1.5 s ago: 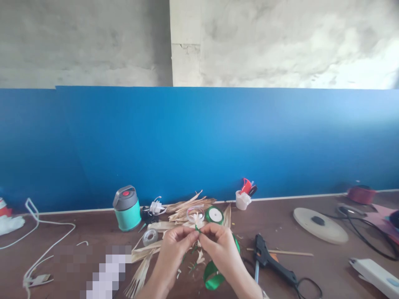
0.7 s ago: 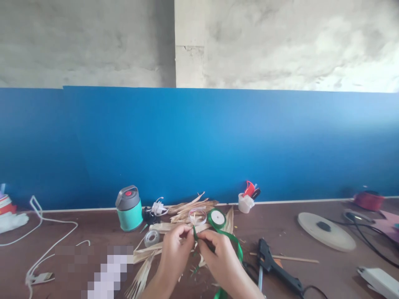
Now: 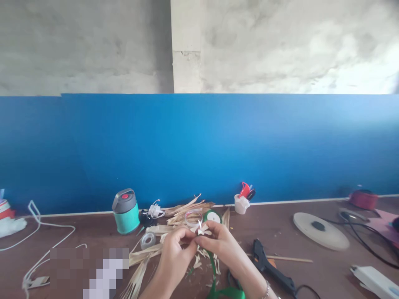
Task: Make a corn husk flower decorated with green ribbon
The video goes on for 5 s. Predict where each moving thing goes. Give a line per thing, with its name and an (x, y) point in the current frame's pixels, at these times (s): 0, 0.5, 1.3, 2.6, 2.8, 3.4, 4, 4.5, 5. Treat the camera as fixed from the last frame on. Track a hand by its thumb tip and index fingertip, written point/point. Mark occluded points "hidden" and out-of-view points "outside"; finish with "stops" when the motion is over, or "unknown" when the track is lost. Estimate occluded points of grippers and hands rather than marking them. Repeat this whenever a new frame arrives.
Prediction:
corn husk flower: (201, 231) (205, 233) (200, 233) (201, 241) (200, 240) (200, 239) (199, 240) (204, 240) (204, 240)
green satin ribbon: (214, 281) (217, 284) (206, 279) (197, 294) (202, 294) (189, 288) (196, 293) (199, 278) (197, 271)
left hand: (197, 240)/(198, 246) (203, 241)/(199, 248) (195, 233)/(196, 241) (192, 234)/(185, 246) (192, 233)/(186, 245) (195, 231)/(192, 244) (193, 231)/(193, 239) (194, 233)/(195, 240) (193, 234)/(195, 238)
right hand: (195, 239)/(199, 237) (199, 236)/(202, 241) (205, 232)/(198, 224) (200, 236)/(194, 241) (201, 235)/(194, 241) (201, 232)/(195, 239) (198, 234)/(193, 239) (202, 235)/(197, 243) (200, 235)/(196, 244)

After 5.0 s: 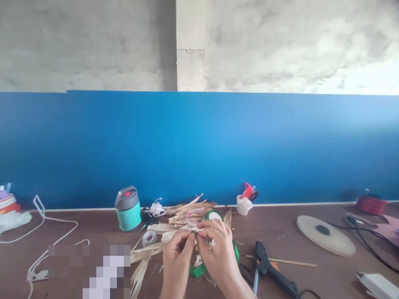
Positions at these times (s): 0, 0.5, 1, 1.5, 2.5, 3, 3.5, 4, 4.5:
green satin ribbon: (199, 271) (201, 292) (201, 292) (191, 288) (194, 294) (209, 296) (200, 293) (210, 293) (214, 293)

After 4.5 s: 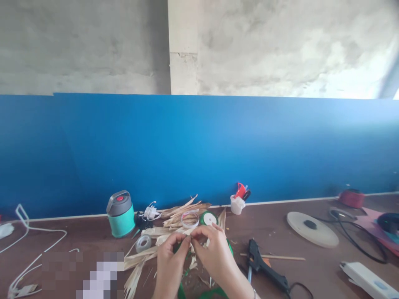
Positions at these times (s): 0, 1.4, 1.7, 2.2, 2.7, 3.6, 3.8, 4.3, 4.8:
corn husk flower: (201, 241) (198, 233) (195, 233) (193, 238) (192, 229) (191, 226) (192, 228) (196, 227) (192, 237)
green satin ribbon: (209, 293) (201, 272) (199, 273) (196, 275) (204, 281) (230, 268) (233, 267) (235, 272) (234, 264)
left hand: (191, 235)/(191, 243) (186, 234)/(190, 228) (190, 237)/(195, 241) (189, 247)/(192, 250) (181, 230)/(183, 234) (185, 234)/(187, 240) (184, 235)/(185, 238) (188, 238)/(190, 237) (187, 235)/(189, 243)
right hand: (197, 239)/(190, 241) (207, 233)/(203, 242) (206, 238)/(202, 249) (202, 241)/(197, 252) (199, 228)/(200, 213) (189, 233)/(187, 239) (190, 234)/(189, 242) (196, 236)/(194, 243) (196, 242)/(193, 242)

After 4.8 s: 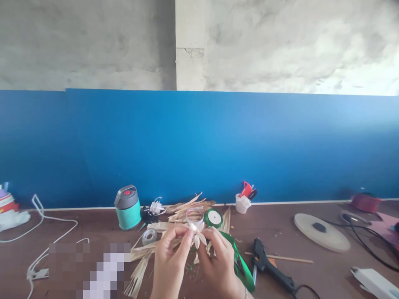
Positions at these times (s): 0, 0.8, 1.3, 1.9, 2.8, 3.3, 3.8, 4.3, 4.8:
corn husk flower: (198, 233) (206, 221) (200, 220) (199, 222) (196, 221) (195, 220) (194, 221) (200, 230) (206, 235)
green satin ribbon: (241, 262) (244, 274) (235, 252) (234, 249) (203, 260) (202, 278) (206, 274) (205, 278) (206, 288)
left hand: (193, 232)/(195, 239) (191, 228)/(192, 226) (197, 231)/(198, 238) (196, 230)/(196, 240) (186, 228)/(189, 233) (187, 227)/(189, 232) (185, 227)/(189, 232) (192, 235)/(195, 243) (201, 235)/(197, 235)
right hand: (202, 239)/(198, 239) (203, 226)/(202, 233) (200, 224)/(200, 232) (197, 226)/(197, 233) (194, 227)/(195, 234) (198, 225)/(196, 224) (205, 220)/(203, 211) (209, 231)/(201, 236) (207, 230)/(202, 235)

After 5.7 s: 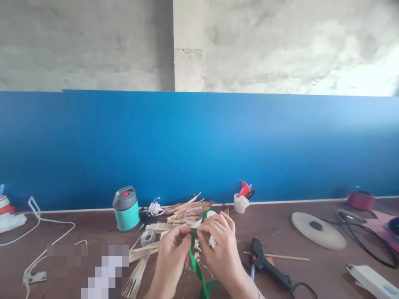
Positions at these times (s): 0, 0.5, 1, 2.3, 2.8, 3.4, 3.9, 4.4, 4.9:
green satin ribbon: (202, 281) (198, 263) (202, 262) (200, 267) (197, 285) (199, 276) (199, 275) (198, 272) (199, 280)
left hand: (193, 233)/(194, 236) (194, 228)/(194, 237) (198, 232)/(195, 245) (199, 232)/(197, 244) (197, 232)/(195, 240) (198, 232)/(197, 238) (193, 226)/(194, 237) stops
right hand: (202, 231)/(199, 237) (201, 232)/(197, 237) (204, 235)/(201, 241) (208, 237)/(204, 243) (203, 234)/(195, 234) stops

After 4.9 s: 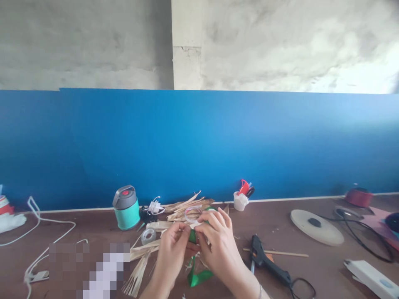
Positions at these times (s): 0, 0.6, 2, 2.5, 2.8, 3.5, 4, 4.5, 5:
corn husk flower: (198, 233) (201, 239) (197, 237) (197, 238) (197, 238) (197, 238) (197, 237) (199, 237) (207, 242)
green satin ribbon: (199, 277) (210, 269) (203, 267) (203, 268) (203, 267) (204, 266) (202, 274) (210, 277) (212, 276)
black hot glue gun: (264, 259) (259, 257) (220, 252) (220, 252) (220, 253) (220, 252) (219, 253) (245, 260) (254, 259)
left hand: (194, 225)/(193, 233) (194, 226)/(194, 234) (195, 231)/(199, 238) (195, 231)/(199, 238) (196, 232)/(199, 239) (195, 232)/(199, 238) (194, 232)/(198, 234) (189, 226)/(192, 232) (200, 233)/(201, 242)
right hand: (204, 229)/(196, 235) (256, 238)/(250, 232) (210, 251)/(210, 254) (210, 251)/(211, 259) (210, 251)/(212, 261) (213, 251)/(213, 260) (213, 255)/(218, 265) (261, 277)/(247, 257) (234, 229)/(226, 231)

